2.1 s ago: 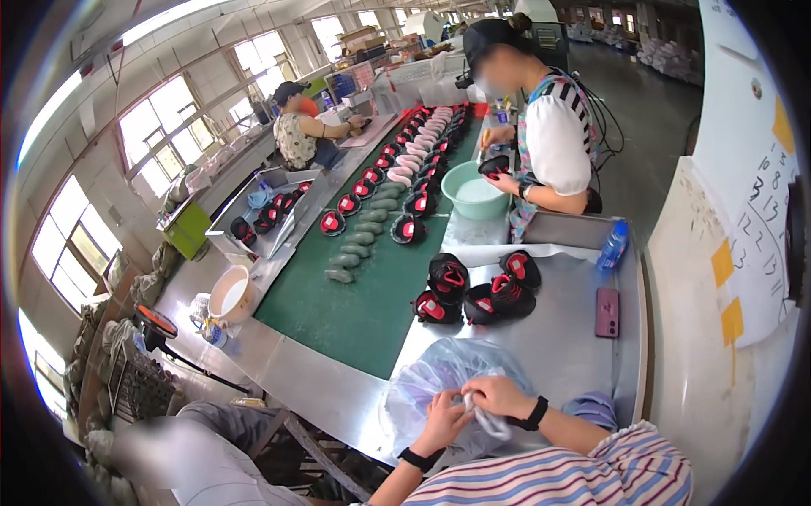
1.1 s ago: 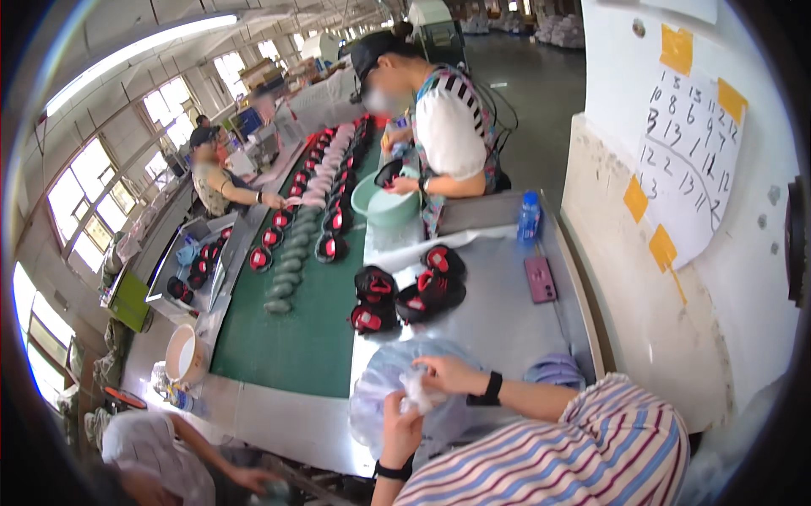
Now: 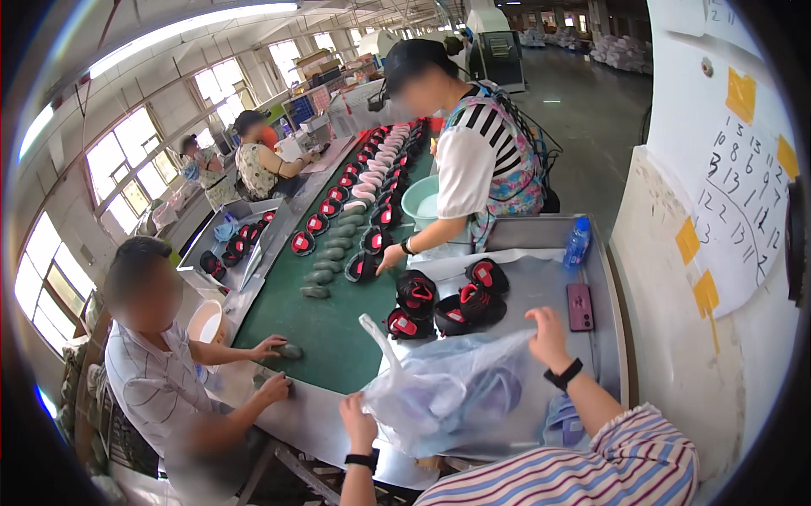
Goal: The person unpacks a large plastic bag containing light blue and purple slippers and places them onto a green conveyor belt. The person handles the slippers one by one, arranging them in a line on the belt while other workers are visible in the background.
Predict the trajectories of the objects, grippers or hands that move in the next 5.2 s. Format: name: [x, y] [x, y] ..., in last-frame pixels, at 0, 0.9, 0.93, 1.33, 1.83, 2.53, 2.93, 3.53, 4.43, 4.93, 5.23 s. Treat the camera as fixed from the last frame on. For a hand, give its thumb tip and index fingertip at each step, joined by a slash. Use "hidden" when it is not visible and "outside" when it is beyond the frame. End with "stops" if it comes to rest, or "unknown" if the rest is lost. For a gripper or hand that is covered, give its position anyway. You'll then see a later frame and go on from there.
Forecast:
large clear plastic bag: [450, 392] [389, 377] [391, 380] [429, 395] [419, 380] [435, 391] [434, 388] [435, 386] [443, 417] stops
stack of blue and purple slippers: hidden hidden hidden hidden hidden hidden [293, 330] [293, 330] [347, 355] [329, 357] [322, 357]
blue and purple slipper: hidden hidden hidden hidden hidden hidden hidden [383, 333] [383, 333] [389, 350] [408, 363]
left hand: [363, 415]/[363, 396] [263, 371]/[272, 371] [266, 376]/[272, 374] [361, 446]/[362, 430] [452, 419]/[453, 415] [427, 436]/[418, 416] [385, 443]/[378, 428] [391, 390]/[377, 381] [342, 369]/[320, 344] [331, 374]/[328, 366] [326, 375]/[321, 366]
right hand: [538, 335]/[531, 318] [493, 278]/[489, 277] [495, 275]/[493, 276] [511, 308]/[509, 301] [458, 386]/[454, 373] [437, 377]/[421, 375] [505, 367]/[487, 354] [458, 344]/[454, 328] [453, 325]/[450, 323] [397, 332]/[390, 332] [433, 345]/[432, 350]

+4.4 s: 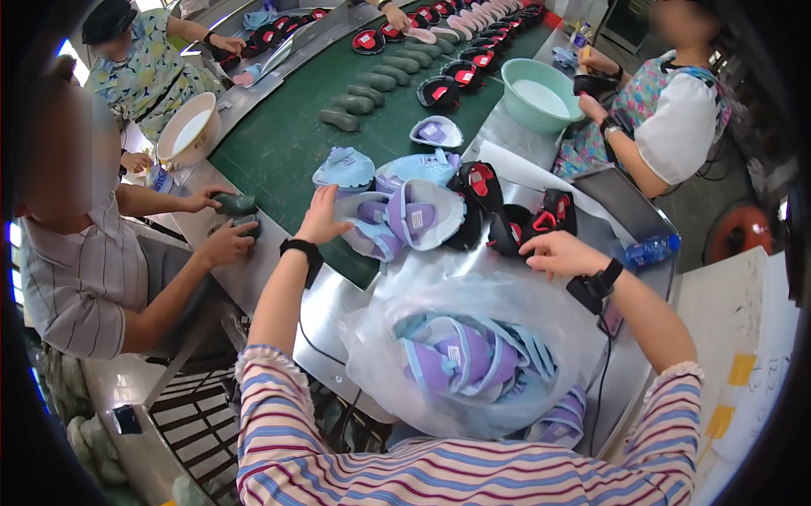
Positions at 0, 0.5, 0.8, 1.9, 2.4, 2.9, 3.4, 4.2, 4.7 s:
stack of blue and purple slippers: [371, 225] [351, 226] [347, 232] [480, 239] [547, 274] [554, 309] [622, 381] [639, 348] [629, 338]
blue and purple slipper: [426, 213] [424, 237] [446, 272] hidden hidden [591, 326] stops
blue and purple slipper: [345, 171] [345, 171] [345, 171] [345, 171] [351, 163] [442, 215] [529, 278] [545, 277] [545, 280]
left hand: [348, 231]/[333, 187] [333, 236]/[333, 224] [329, 241]/[328, 225] [430, 215]/[425, 161] [356, 177]/[349, 144] [397, 239]/[409, 188] [446, 243]/[456, 219] [474, 227]/[480, 213] [483, 243]/[488, 237]
right hand: [532, 263]/[524, 254] [442, 218]/[431, 211] [484, 263]/[478, 267] [500, 252]/[496, 235] [564, 289]/[566, 274] [546, 273]/[520, 264] [571, 337]/[562, 323] [594, 319]/[578, 300] [595, 310]/[579, 295]

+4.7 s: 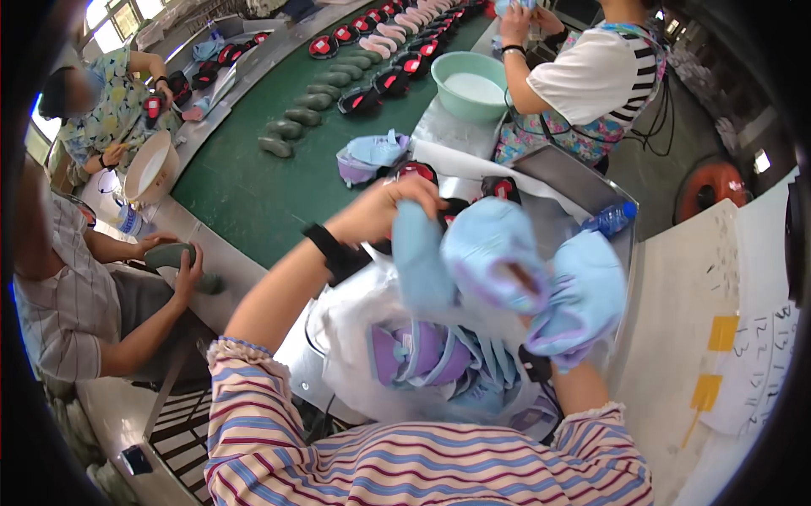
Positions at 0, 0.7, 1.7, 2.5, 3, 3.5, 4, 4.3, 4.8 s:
stack of blue and purple slippers: [580, 301] [561, 316] [629, 413] [576, 455] [573, 460] [568, 452] [553, 449] [552, 450] [527, 499]
blue and purple slipper: [494, 256] [504, 275] [618, 331] [541, 411] [554, 409] [563, 402] [548, 403] [543, 408] [506, 460]
blue and purple slipper: [373, 157] [372, 145] [478, 260] [547, 251] [549, 276] [539, 265] [524, 263] [580, 246] outside
left hand: [425, 227]/[428, 220] [410, 168]/[408, 133] [422, 260]/[447, 250] [487, 273]/[507, 261] [534, 311]/[561, 294] [536, 273]/[548, 269] [533, 288]/[529, 281] [555, 264]/[558, 248] [454, 472]/[461, 465]
right hand: [554, 279]/[536, 267] [530, 277]/[517, 274] [622, 384]/[610, 372] [586, 440]/[572, 439] [592, 440]/[575, 440] [585, 435]/[569, 433] [570, 441]/[555, 439] [559, 431]/[545, 429] [504, 475]/[490, 470]

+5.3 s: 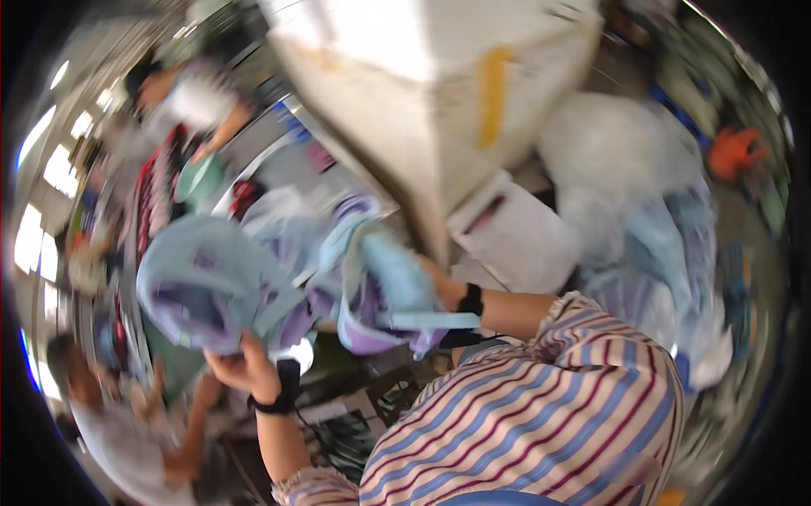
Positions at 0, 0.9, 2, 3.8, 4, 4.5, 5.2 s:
large clear plastic bag: [279, 228] [279, 228] [279, 228] [265, 276] [265, 275] [280, 277] [276, 269]
stack of blue and purple slippers: [387, 291] [702, 298] [620, 193] hidden hidden hidden hidden
blue and purple slipper: [209, 281] [638, 196] [575, 164] hidden hidden hidden hidden
stack of light blue slippers: hidden hidden hidden hidden hidden [268, 286] [267, 268]
left hand: [238, 328]/[220, 324] [613, 202]/[613, 194] [561, 156]/[562, 154] [260, 321]/[241, 316] [242, 322]/[221, 318] [238, 334]/[226, 331] [269, 278]/[247, 267]
right hand: [393, 266]/[377, 275] [698, 311]/[696, 279] [630, 191]/[630, 194] [296, 230]/[290, 223] [298, 205]/[294, 193] [288, 208]/[289, 202] [257, 235]/[258, 231]

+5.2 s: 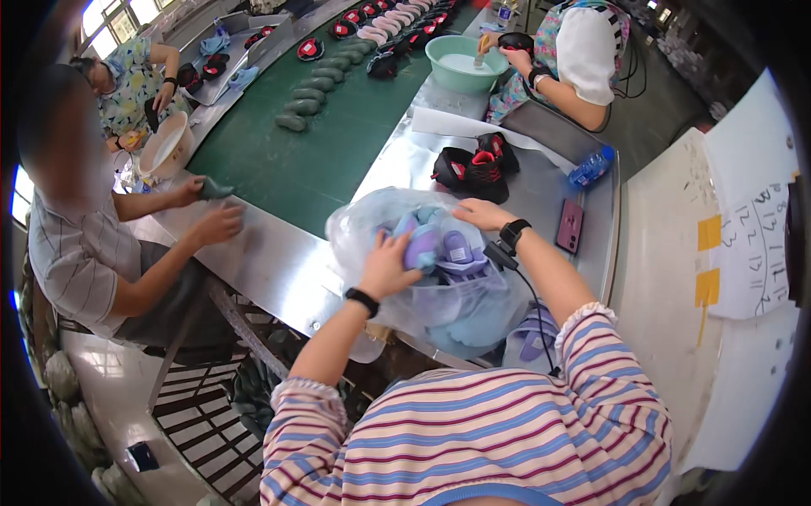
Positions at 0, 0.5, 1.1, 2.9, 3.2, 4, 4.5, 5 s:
stack of light blue slippers: [421, 243] [416, 255] [401, 269] [465, 220] [423, 211] [612, 263] [538, 220] [350, 272]
light blue slipper with purple laces: hidden hidden hidden [359, 169] [356, 158] [486, 155] [493, 169] [500, 185]
left hand: [419, 272]/[414, 233] [414, 249]/[384, 224] [380, 287]/[380, 259] [333, 194]/[327, 157] [339, 205]/[349, 172] [469, 161]/[477, 146] [500, 162]/[506, 172] [330, 261]/[336, 241]
right hand: [455, 217]/[455, 205] [446, 234]/[446, 211] [435, 283]/[434, 240] [513, 200]/[484, 171] [449, 181]/[429, 161] [619, 259]/[624, 248] [576, 199]/[563, 182] [469, 237]/[466, 225]

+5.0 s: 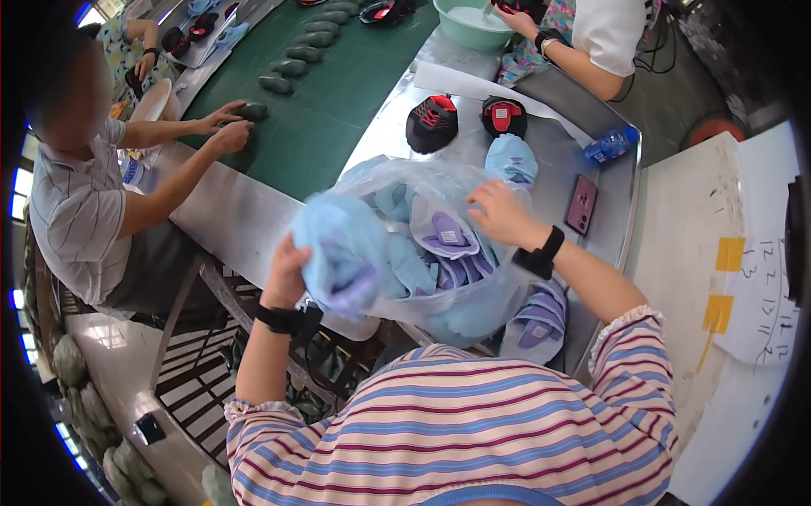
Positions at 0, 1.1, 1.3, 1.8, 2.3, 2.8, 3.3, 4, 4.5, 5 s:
stack of light blue slippers: [340, 250] [355, 214] [393, 200] [367, 212] [358, 225] [367, 230] [421, 212] [425, 210] [400, 213] [418, 221]
light blue slipper with purple laces: [444, 231] [455, 178] [448, 205] [435, 186] [539, 177] [544, 184] stops
left hand: [313, 249]/[321, 222] [346, 234]/[349, 213] [392, 235]/[395, 220] [364, 232]/[357, 212] [343, 243]/[339, 224] [360, 246]/[362, 233] [467, 255]/[451, 234] [413, 222]/[398, 219] [366, 208]/[369, 210] [356, 208]/[364, 212]
right hand: [472, 214]/[469, 199] [473, 204]/[464, 188] [428, 259]/[421, 218] [469, 185]/[458, 169] [551, 184]/[570, 163] [491, 251]/[484, 218] [466, 234]/[469, 198] [460, 247]/[468, 201] [462, 251]/[462, 240] [481, 247]/[478, 222]

